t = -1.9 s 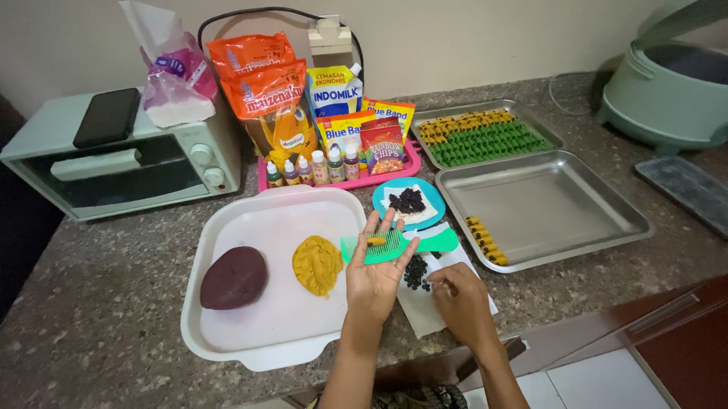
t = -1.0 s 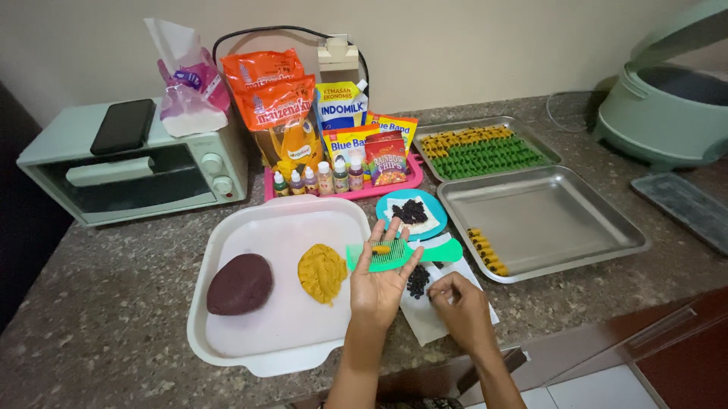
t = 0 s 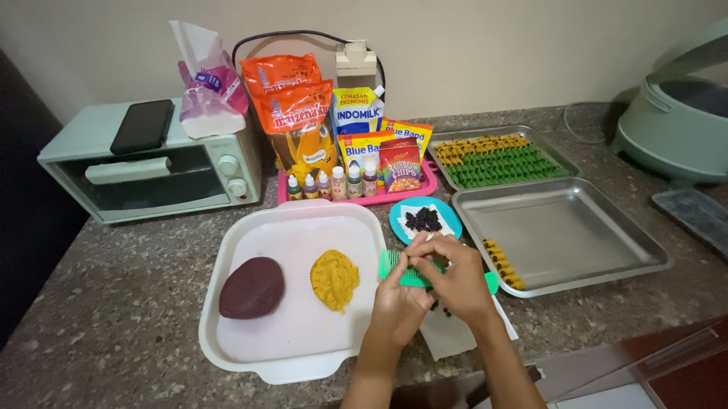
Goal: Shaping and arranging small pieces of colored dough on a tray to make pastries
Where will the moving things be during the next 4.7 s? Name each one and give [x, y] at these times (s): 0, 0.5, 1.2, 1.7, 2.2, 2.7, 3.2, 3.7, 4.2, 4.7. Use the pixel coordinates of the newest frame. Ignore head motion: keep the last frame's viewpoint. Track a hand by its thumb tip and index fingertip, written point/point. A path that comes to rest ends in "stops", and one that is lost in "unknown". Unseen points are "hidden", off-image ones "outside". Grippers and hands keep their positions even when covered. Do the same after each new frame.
green plastic comb: [423, 273] [429, 274] [468, 265] [450, 220] [453, 220] [452, 221] [449, 221] [443, 222] stops
small yellow dough piece: [411, 263] [416, 264] [470, 253] [519, 214] [487, 233] [486, 237] stops
left hand: [405, 254]/[424, 234] [404, 253]/[424, 235] [436, 240]/[456, 226] [413, 215]/[424, 195] [416, 214]/[425, 194] [415, 215]/[425, 194] [413, 216]/[423, 195] [405, 219]/[416, 198] stops
right hand: [413, 258]/[407, 257] [412, 263]/[408, 258] [471, 258]/[470, 247] [521, 220]/[522, 210] [493, 233]/[488, 229] [495, 235]/[488, 232] [490, 233]/[484, 233] [500, 235]/[494, 234] [515, 240]/[505, 241] [515, 242]/[506, 237]

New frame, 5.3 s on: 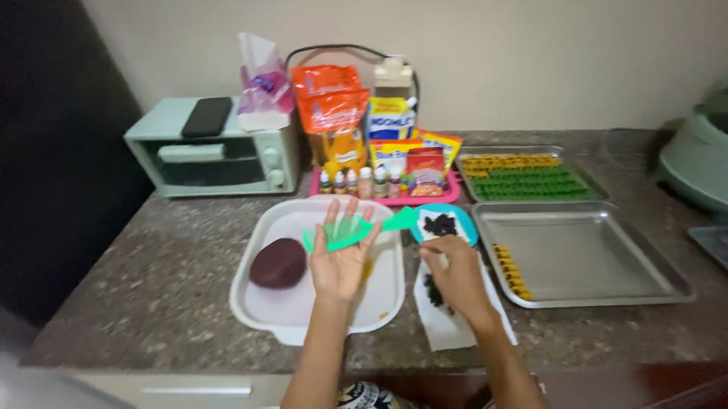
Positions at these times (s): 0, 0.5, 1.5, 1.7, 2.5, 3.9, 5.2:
green plastic comb: [357, 231] [323, 247] [325, 248] [325, 248] [322, 253] stops
left hand: [318, 223]/[335, 202] [283, 243]/[300, 224] [286, 244]/[303, 224] [287, 246]/[303, 226] stops
right hand: [425, 251]/[420, 247] [367, 283]/[366, 261] [373, 276]/[372, 274] [373, 277]/[372, 276] [370, 297]/[370, 288] [371, 287]/[360, 280] [363, 301]/[361, 310]

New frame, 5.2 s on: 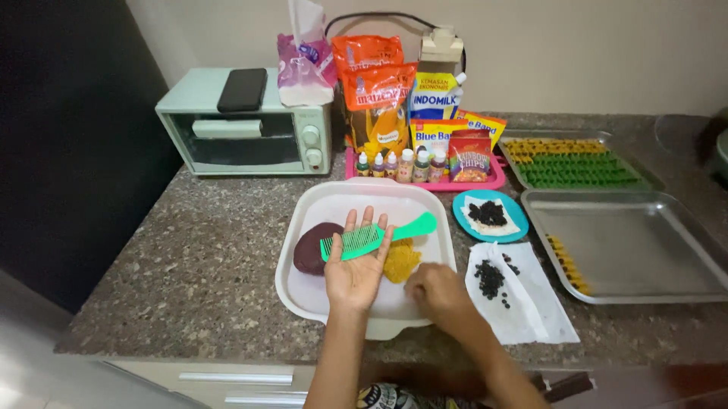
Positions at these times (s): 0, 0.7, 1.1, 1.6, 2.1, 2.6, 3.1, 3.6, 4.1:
small yellow dough piece: [414, 291] [416, 286] [416, 286] [416, 286] [413, 289] [425, 278] [418, 286] [417, 282] [415, 277]
right hand: [415, 289]/[413, 298] [430, 259]/[421, 256] [430, 259]/[426, 262] [427, 283]/[420, 284] [414, 289]/[416, 298] [428, 284]/[419, 276] [423, 289]/[413, 292] [423, 290]/[415, 289] [423, 280]/[416, 283]

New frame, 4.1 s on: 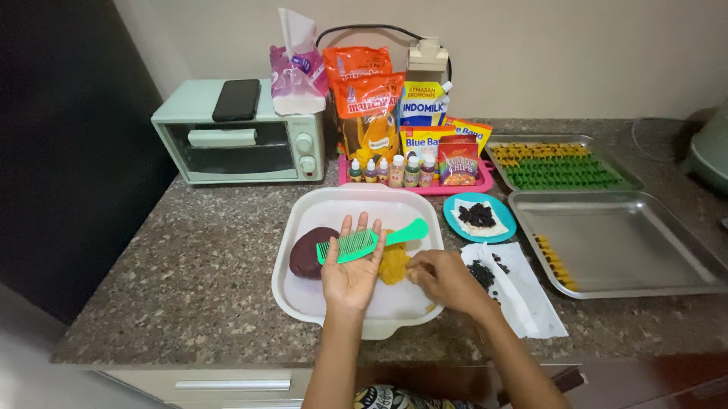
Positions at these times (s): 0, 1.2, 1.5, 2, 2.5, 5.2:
green plastic comb: [371, 242] [371, 238] [372, 238] [371, 239] [372, 240] [401, 253]
left hand: [333, 236]/[348, 218] [333, 234]/[349, 216] [334, 234]/[349, 216] [334, 234]/[350, 215] [334, 234]/[349, 216] [340, 226]/[374, 208]
right hand: [418, 275]/[412, 279] [420, 278]/[410, 271] [420, 282]/[418, 285] [426, 287]/[423, 292] [416, 284]/[410, 283] [346, 223]/[342, 190]

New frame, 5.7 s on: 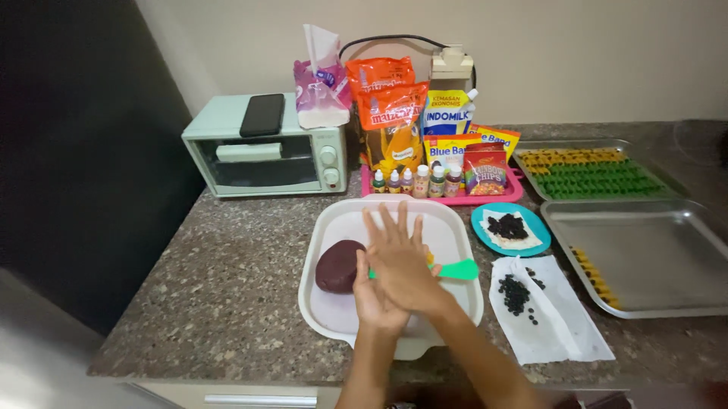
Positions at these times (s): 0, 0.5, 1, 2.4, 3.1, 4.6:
left hand: [356, 239]/[397, 227] [367, 270]/[372, 233] [356, 243]/[393, 223] [370, 236]/[407, 225] [382, 246]/[404, 233] [384, 246]/[412, 231]
right hand: [380, 237]/[374, 203] [364, 270]/[363, 237] [365, 243]/[368, 207] [380, 210]/[385, 190] [410, 240]/[399, 239] [389, 208]/[391, 206]

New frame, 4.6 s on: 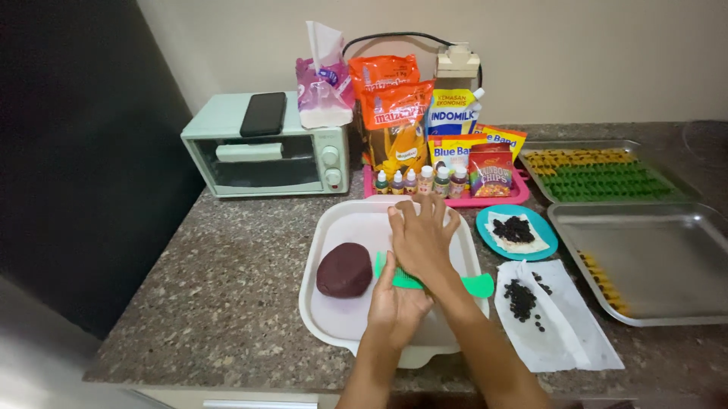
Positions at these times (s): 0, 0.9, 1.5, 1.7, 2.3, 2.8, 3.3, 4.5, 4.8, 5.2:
green plastic comb: [427, 279] [429, 276] [475, 266] [505, 266] [521, 276] [511, 278] [520, 283] [517, 277] [516, 277] [511, 279]
small yellow dough piece: hidden [405, 264] [455, 254] [480, 255] [492, 265] [491, 267] [497, 267] [487, 266] stops
left hand: [391, 252]/[419, 236] [391, 251]/[414, 234] [437, 239]/[460, 223] [462, 243]/[484, 226] [476, 252]/[493, 236] [475, 255]/[497, 240] [477, 249]/[505, 252] [473, 254]/[493, 240] stops
right hand: [395, 212]/[397, 209] [408, 272]/[408, 255] [475, 270]/[471, 261] [547, 285]/[543, 281] [544, 328]/[540, 326] [532, 277]/[532, 276] [504, 265]/[500, 266] [541, 324]/[540, 327] [537, 306]/[538, 311] [491, 273]/[492, 274]

